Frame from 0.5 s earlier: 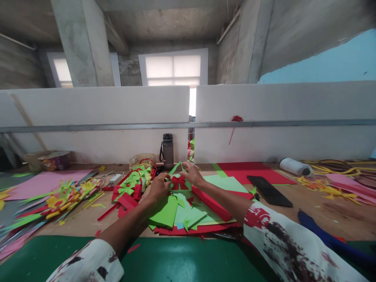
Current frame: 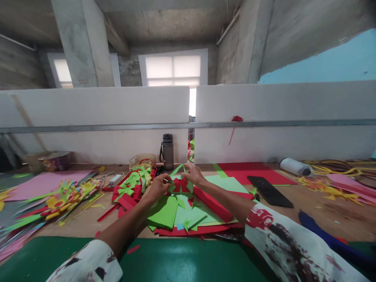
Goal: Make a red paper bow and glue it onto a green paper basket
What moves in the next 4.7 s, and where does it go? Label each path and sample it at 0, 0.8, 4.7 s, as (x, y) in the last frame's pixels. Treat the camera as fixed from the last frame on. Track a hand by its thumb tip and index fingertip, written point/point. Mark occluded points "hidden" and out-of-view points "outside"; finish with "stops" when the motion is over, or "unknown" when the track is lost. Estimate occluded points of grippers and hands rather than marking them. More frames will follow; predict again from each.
green paper basket with red bow: (180, 184) (181, 185) (167, 174)
left hand: (173, 179)/(172, 177) (174, 181)/(173, 178) (170, 197)/(166, 207)
right hand: (180, 170)/(181, 166) (179, 174)/(178, 169) (212, 253)/(198, 238)

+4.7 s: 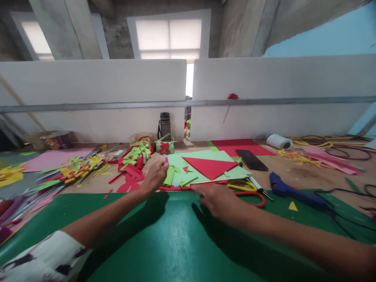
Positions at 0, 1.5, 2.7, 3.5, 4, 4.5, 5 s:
creased red paper square: (210, 168) (214, 168) (198, 198) (193, 213) (195, 211) (198, 207) (199, 227)
left hand: (169, 162)/(166, 169) (204, 174)/(203, 175) (169, 185)/(173, 187) (161, 208)/(169, 206) (160, 208)/(169, 205) (173, 239)/(177, 203) (173, 250)/(176, 262)
right hand: (201, 196)/(191, 188) (213, 209)/(210, 207) (227, 231)/(221, 220) (220, 218)/(214, 211) (223, 212)/(211, 209) (217, 210)/(223, 223) (221, 204)/(214, 192)

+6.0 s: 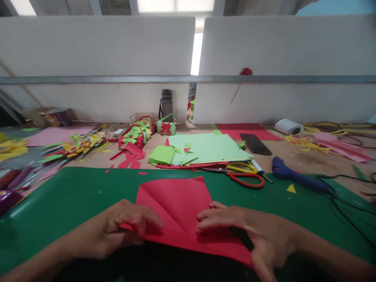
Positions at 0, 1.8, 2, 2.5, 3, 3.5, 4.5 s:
creased red paper square: (179, 215) (197, 198) (198, 201) (201, 207) (207, 216) (203, 214) (204, 216)
right hand: outside/(200, 229) (240, 173)/(223, 196) (223, 190)/(215, 190) (218, 203)/(215, 199) (216, 200)/(212, 185) (219, 197)/(213, 183) (224, 193)/(219, 179)

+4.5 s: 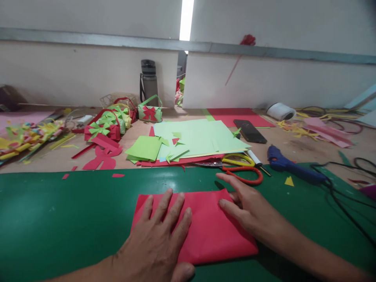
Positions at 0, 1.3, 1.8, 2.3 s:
creased red paper square: (197, 227) (200, 222) (200, 220) (200, 219)
left hand: (193, 267)/(193, 214) (195, 261)/(198, 212) (195, 268)/(195, 211) (197, 257)/(195, 210)

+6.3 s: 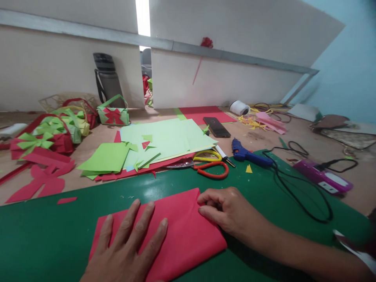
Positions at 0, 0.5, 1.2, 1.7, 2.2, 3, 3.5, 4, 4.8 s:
creased red paper square: (169, 236) (168, 235) (169, 242) (162, 280) hidden hidden hidden hidden hidden
stack of light green and red paper sheets: (164, 141) (164, 141) (164, 141) (164, 141) (164, 141) (164, 141) (164, 141) (164, 141) (175, 137)
right hand: (205, 206)/(202, 215) (206, 206)/(202, 214) (201, 194)/(197, 197) (207, 231)/(184, 177) (216, 230)/(189, 191) (221, 217)/(210, 227) (196, 214)/(190, 216) (188, 212)/(184, 217) (198, 164)/(194, 165)

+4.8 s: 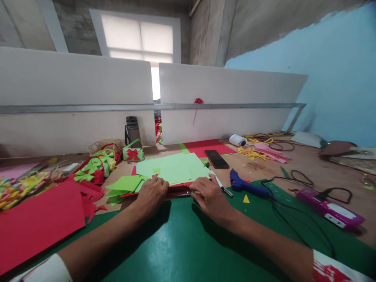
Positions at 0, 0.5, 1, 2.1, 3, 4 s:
left hand: (166, 192)/(163, 191) (159, 174)/(159, 177) (159, 167)/(160, 169) (160, 163)/(161, 167) (159, 162)/(160, 166) (156, 170)/(156, 175)
right hand: (193, 192)/(190, 192) (193, 175)/(191, 167) (194, 186)/(195, 181) (190, 175)/(191, 172) unknown

